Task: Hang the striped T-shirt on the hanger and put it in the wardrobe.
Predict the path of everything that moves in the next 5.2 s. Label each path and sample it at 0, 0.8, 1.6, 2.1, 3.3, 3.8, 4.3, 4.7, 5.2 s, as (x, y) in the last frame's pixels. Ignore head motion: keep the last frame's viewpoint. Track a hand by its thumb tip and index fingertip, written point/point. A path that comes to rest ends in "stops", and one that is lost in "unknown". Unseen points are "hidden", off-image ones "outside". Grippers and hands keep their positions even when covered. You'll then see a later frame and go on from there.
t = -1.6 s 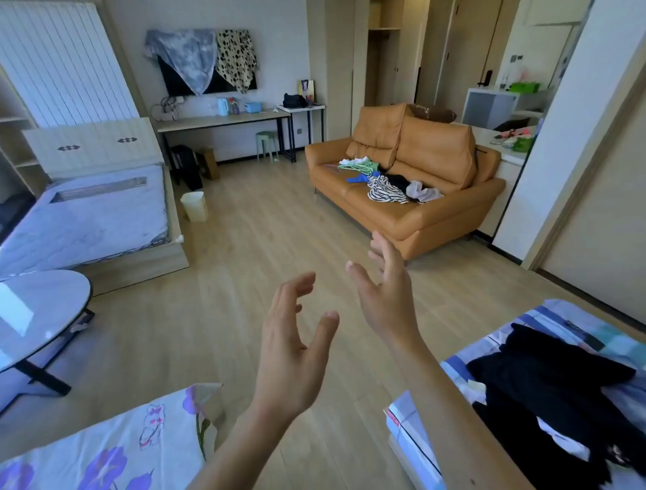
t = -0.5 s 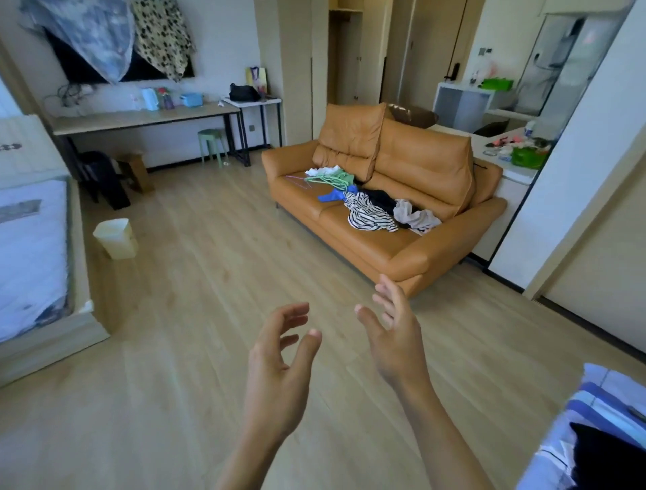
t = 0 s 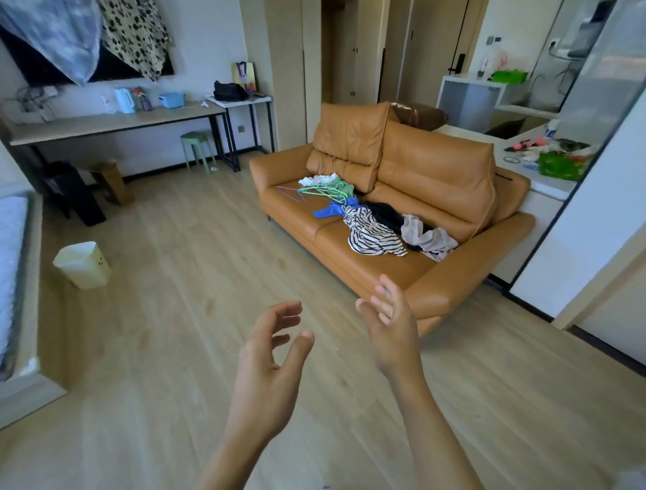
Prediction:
black and white striped T-shirt: (371, 232) (371, 232) (371, 232) (371, 232) (373, 230) (366, 210) (362, 155) (348, 120) (341, 91)
left hand: (306, 331)/(306, 307) (322, 160)/(323, 155) (313, 131)/(314, 131) (328, 132)/(330, 132) (358, 173)/(359, 177) (359, 180)/(359, 183) (360, 155)/(361, 156) (357, 107)/(354, 113) (349, 78)/(347, 80)
right hand: (358, 299)/(380, 272) (349, 173)/(359, 165) (326, 155)/(331, 154) (333, 157)/(342, 158) (357, 225)/(374, 227) (368, 209)/(368, 207) (352, 153)/(352, 151) (360, 114)/(362, 113) (359, 72)/(358, 76)

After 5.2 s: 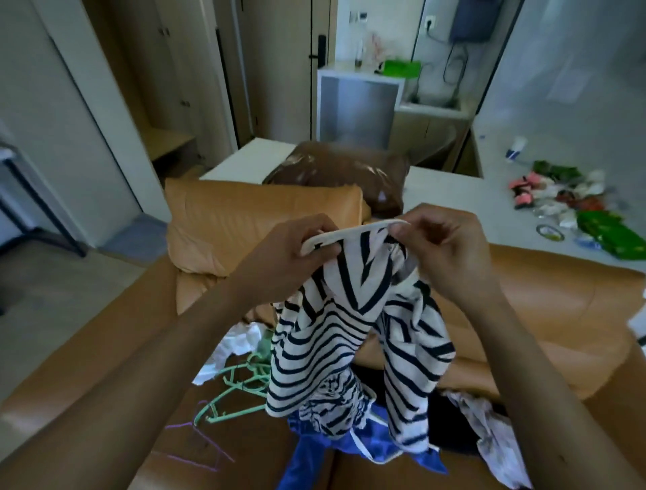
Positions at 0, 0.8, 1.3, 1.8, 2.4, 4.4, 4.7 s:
black and white striped T-shirt: (343, 328) (322, 300) (281, 320) (332, 409) (342, 380) (284, 449) (261, 440)
left hand: (341, 241)/(336, 251) (325, 155)/(334, 169) (211, 192)/(247, 200) (368, 249)/(363, 179) (391, 178)/(385, 183) (257, 417)/(252, 420) (238, 429)/(238, 446)
right hand: (393, 220)/(394, 238) (341, 188)/(332, 203) (370, 240)/(357, 245) (350, 220)/(361, 228) (409, 243)/(396, 234) (317, 409)/(328, 404) (245, 399)/(252, 393)

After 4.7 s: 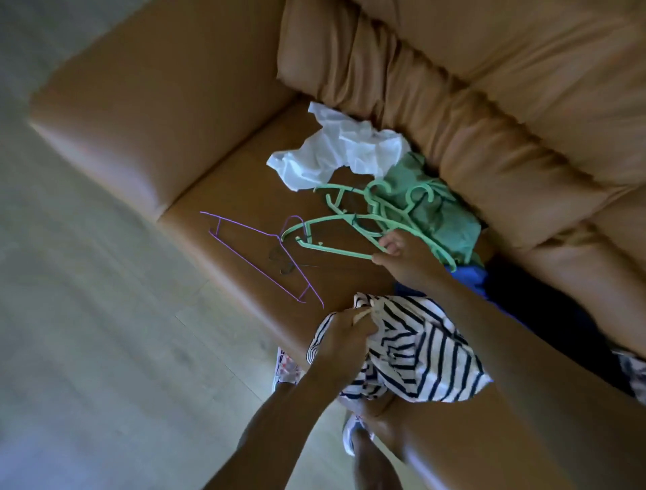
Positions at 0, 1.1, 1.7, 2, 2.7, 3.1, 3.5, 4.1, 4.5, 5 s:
black and white striped T-shirt: (414, 354) (419, 337) outside hidden hidden hidden hidden hidden hidden hidden
teal wire hanger: (323, 248) (390, 224) outside hidden hidden hidden hidden hidden hidden hidden
left hand: (383, 324)/(372, 341) (375, 281)/(368, 299) outside unknown
right hand: (373, 256)/(380, 248) (436, 222)/(442, 229) outside unknown

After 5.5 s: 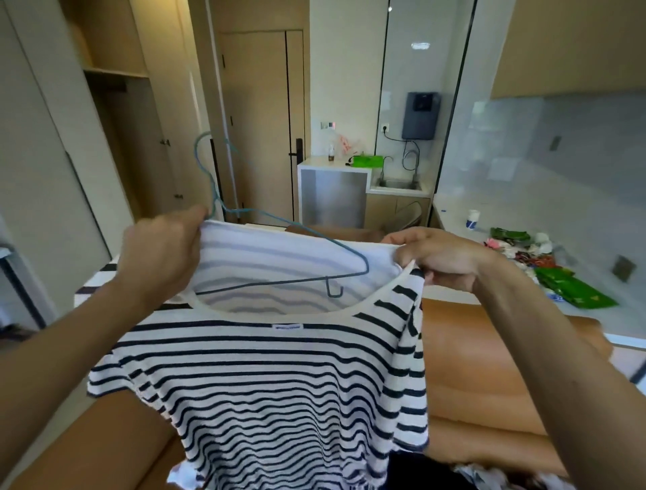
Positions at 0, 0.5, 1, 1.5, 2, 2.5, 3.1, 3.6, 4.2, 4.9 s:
black and white striped T-shirt: (278, 379) (304, 378) (295, 385) (300, 386) (304, 382) (286, 377) (270, 379) (290, 362) (302, 361) (278, 375)
teal wire hanger: (237, 242) (282, 251) (273, 236) (283, 220) (285, 217) (284, 227) (285, 253) (250, 214) (283, 196) (290, 224)
left hand: (193, 228)/(196, 221) (250, 235)/(261, 232) (239, 218)/(245, 235) (187, 215)/(178, 244) (217, 199)/(207, 230) (217, 205)/(206, 227) (216, 225)/(205, 244) (181, 209)/(178, 239) (186, 206)/(182, 230) (212, 240)/(217, 260)
right hand: (397, 268)/(382, 263) (339, 224)/(336, 202) (353, 233)/(374, 248) (381, 220)/(407, 246) (377, 213)/(386, 234) (406, 264)/(402, 247) (382, 230)/(381, 216) (345, 232)/(339, 219) (389, 196)/(406, 224) (298, 284)/(301, 287)

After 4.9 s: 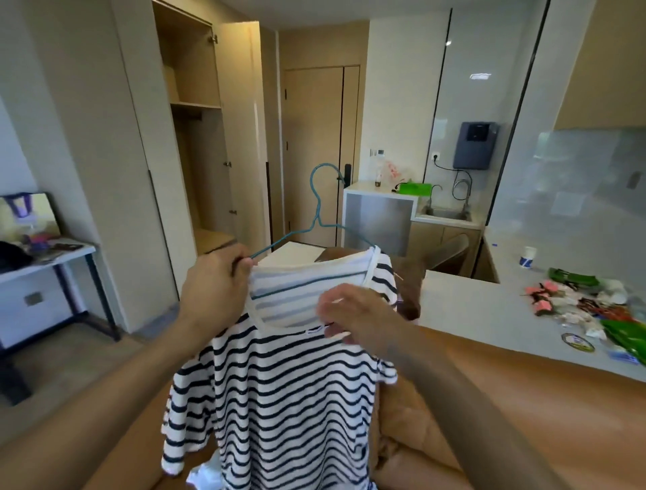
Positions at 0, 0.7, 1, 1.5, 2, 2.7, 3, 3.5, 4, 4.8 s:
black and white striped T-shirt: (288, 389) (354, 447) (402, 421) (338, 338) (141, 267) outside outside outside outside outside
teal wire hanger: (315, 248) (356, 268) (360, 280) (282, 197) (28, 28) outside outside outside outside outside
left hand: (244, 256)/(246, 274) (374, 349)/(362, 306) (400, 345)/(393, 301) (248, 268)/(245, 244) outside outside outside outside outside outside
right hand: (313, 304)/(316, 308) (353, 319)/(345, 324) (393, 308)/(393, 330) (338, 215)/(329, 230) (115, 39)/(95, 47) outside outside outside outside outside

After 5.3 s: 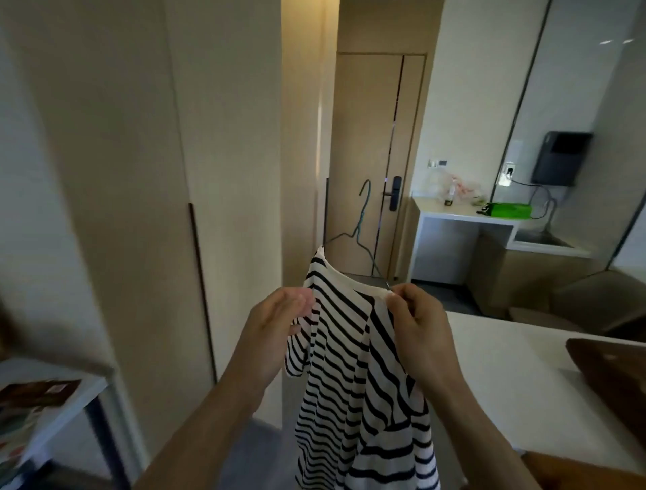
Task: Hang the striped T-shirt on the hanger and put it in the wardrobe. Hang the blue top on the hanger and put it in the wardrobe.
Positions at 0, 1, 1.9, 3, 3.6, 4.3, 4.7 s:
black and white striped T-shirt: (358, 384) (343, 212) (271, 162) (237, 156) (250, 156) hidden hidden
teal wire hanger: (355, 248) (336, 162) (263, 127) (225, 123) (238, 124) hidden hidden
left hand: (298, 294)/(318, 296) (322, 181)/(326, 179) (258, 139)/(261, 138) (231, 129)/(232, 129) (233, 142)/(233, 142) (287, 179)/(277, 187) (347, 201)/(340, 211)
right hand: (391, 293)/(382, 311) (347, 176)/(345, 182) (272, 134)/(270, 139) (229, 131)/(227, 131) (239, 135)/(238, 131) (261, 177)/(261, 173) (324, 209)/(324, 204)

